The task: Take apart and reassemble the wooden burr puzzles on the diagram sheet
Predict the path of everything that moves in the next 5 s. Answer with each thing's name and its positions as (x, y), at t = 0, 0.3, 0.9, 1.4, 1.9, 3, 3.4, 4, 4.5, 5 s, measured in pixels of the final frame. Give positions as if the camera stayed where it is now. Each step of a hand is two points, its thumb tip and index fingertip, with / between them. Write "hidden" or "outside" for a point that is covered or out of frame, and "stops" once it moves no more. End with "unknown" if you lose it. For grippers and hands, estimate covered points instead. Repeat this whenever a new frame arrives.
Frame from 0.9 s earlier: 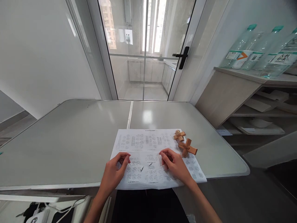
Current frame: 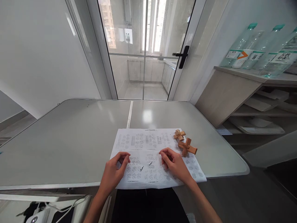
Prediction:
flat wooden piece with closed slot, marked 1: (187, 147) (187, 147) (187, 147) (187, 147) (187, 147) (186, 142) (179, 142) (167, 146) (177, 147) (170, 143)
flat notched wooden piece, marked 2: (183, 146) (183, 146) (183, 146) (183, 146) hidden hidden hidden (161, 145) (165, 153) (158, 149)
flat notched wooden piece, marked 3: (191, 149) (191, 149) (191, 149) (191, 149) (191, 149) (189, 149) (182, 146) (164, 154) (162, 153) (161, 153)
left hand: (130, 156)/(130, 158) (129, 156)/(130, 158) (129, 156)/(130, 158) (129, 156)/(130, 158) (130, 156)/(130, 158) (130, 156)/(130, 158) (130, 156)/(130, 158) (131, 157)/(131, 159) (168, 167)/(163, 143) (167, 171)/(161, 143)
right hand: (161, 152)/(160, 157) (161, 152)/(160, 157) (163, 150)/(162, 148) (166, 149)/(169, 139) (169, 148)/(177, 137) (170, 149)/(174, 144) (166, 151)/(169, 148) (160, 158)/(168, 164) (168, 160)/(176, 167) (171, 157)/(170, 155)

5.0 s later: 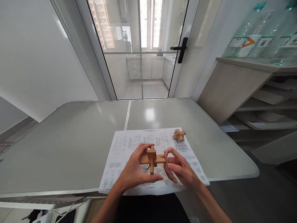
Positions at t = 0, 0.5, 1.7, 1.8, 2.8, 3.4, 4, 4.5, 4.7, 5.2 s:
flat wooden piece with closed slot, marked 1: (152, 160) (141, 165) (138, 153) (139, 151) (142, 156) (132, 167) (116, 150) (113, 150) (115, 149) (116, 146)
flat notched wooden piece, marked 2: (152, 155) (141, 159) (135, 161) (135, 161) (123, 147) (118, 147) stops
flat notched wooden piece, marked 3: (155, 159) (139, 163) (144, 158) (145, 156) (146, 155) (141, 163) (138, 160) (127, 159) (127, 157) (128, 153)
left hand: (163, 178)/(157, 147) (153, 182)/(145, 148) (146, 175)/(142, 160) (145, 170)/(142, 162) (127, 145)/(125, 143) (138, 186)/(136, 155) (122, 158)/(117, 140) (109, 160)/(122, 139) (111, 157)/(125, 140) (131, 159)/(130, 142)
right hand: (167, 163)/(166, 160) (149, 158)/(149, 159) (148, 153)/(150, 157) (149, 152)/(150, 156) (152, 152)/(154, 155) (150, 157)/(151, 161) (143, 152)/(144, 157) (133, 150)/(131, 149) (131, 153)/(131, 147) (166, 154)/(166, 154)

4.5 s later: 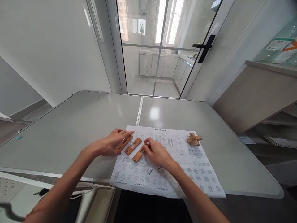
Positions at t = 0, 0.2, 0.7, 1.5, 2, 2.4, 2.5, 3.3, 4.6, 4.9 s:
flat wooden piece with closed slot, marked 1: (125, 142) (127, 142) (128, 139) (129, 135) stops
flat notched wooden piece, marked 3: (139, 154) (139, 152) (140, 148) (139, 140) stops
left hand: (120, 152)/(135, 133) (123, 149)/(137, 134) (142, 155)/(142, 138) (130, 148)/(125, 134) (130, 147)/(124, 133) (131, 147)/(126, 132) (131, 147)/(127, 132) (131, 147)/(126, 132) (131, 148)/(126, 135) (131, 149)/(126, 135)
right hand: (145, 145)/(143, 145) (144, 149)/(143, 143) (182, 155)/(180, 155) (181, 155)/(177, 157) (181, 154)/(177, 157) (182, 154)/(178, 158) (182, 154)/(178, 157) (181, 155)/(177, 158) (178, 157)/(174, 159) (178, 157)/(173, 160)

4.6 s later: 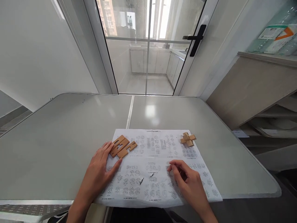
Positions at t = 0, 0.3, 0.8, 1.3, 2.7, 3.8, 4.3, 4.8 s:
small wooden block burr puzzle: (188, 140) (188, 140) (188, 140) (188, 140) (185, 137) (165, 127) (159, 137) (158, 138)
left hand: (120, 159)/(114, 144) (119, 160)/(114, 144) (120, 159)/(114, 144) (120, 159)/(114, 144) (143, 153)/(143, 136) (165, 147)/(166, 141) (162, 141)/(161, 133) (162, 146)/(161, 132)
right hand: (173, 166)/(169, 168) (172, 166)/(168, 168) (172, 166)/(168, 168) (172, 165)/(168, 168) (183, 139)/(185, 145) (164, 131)/(164, 134) (158, 143)/(162, 143) (159, 145)/(158, 145)

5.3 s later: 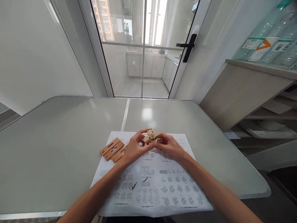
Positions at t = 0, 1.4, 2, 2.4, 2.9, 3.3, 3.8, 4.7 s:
small wooden block burr puzzle: (151, 138) (152, 145) (150, 145) (150, 147) (150, 143) (150, 142) (150, 141) (150, 136)
left hand: (157, 145)/(152, 130) (162, 158)/(158, 140) (154, 139)/(157, 136) (156, 142)/(156, 139) (156, 143)/(155, 138) (154, 138)/(155, 141) (158, 144)/(155, 147) (154, 137)/(151, 142)
right hand: (153, 144)/(151, 140) (157, 143)/(158, 149) (155, 140)/(155, 143) (155, 141)/(154, 144) (155, 142)/(154, 142) (154, 143)/(153, 143) (155, 141)/(152, 141) (155, 139)/(154, 140)

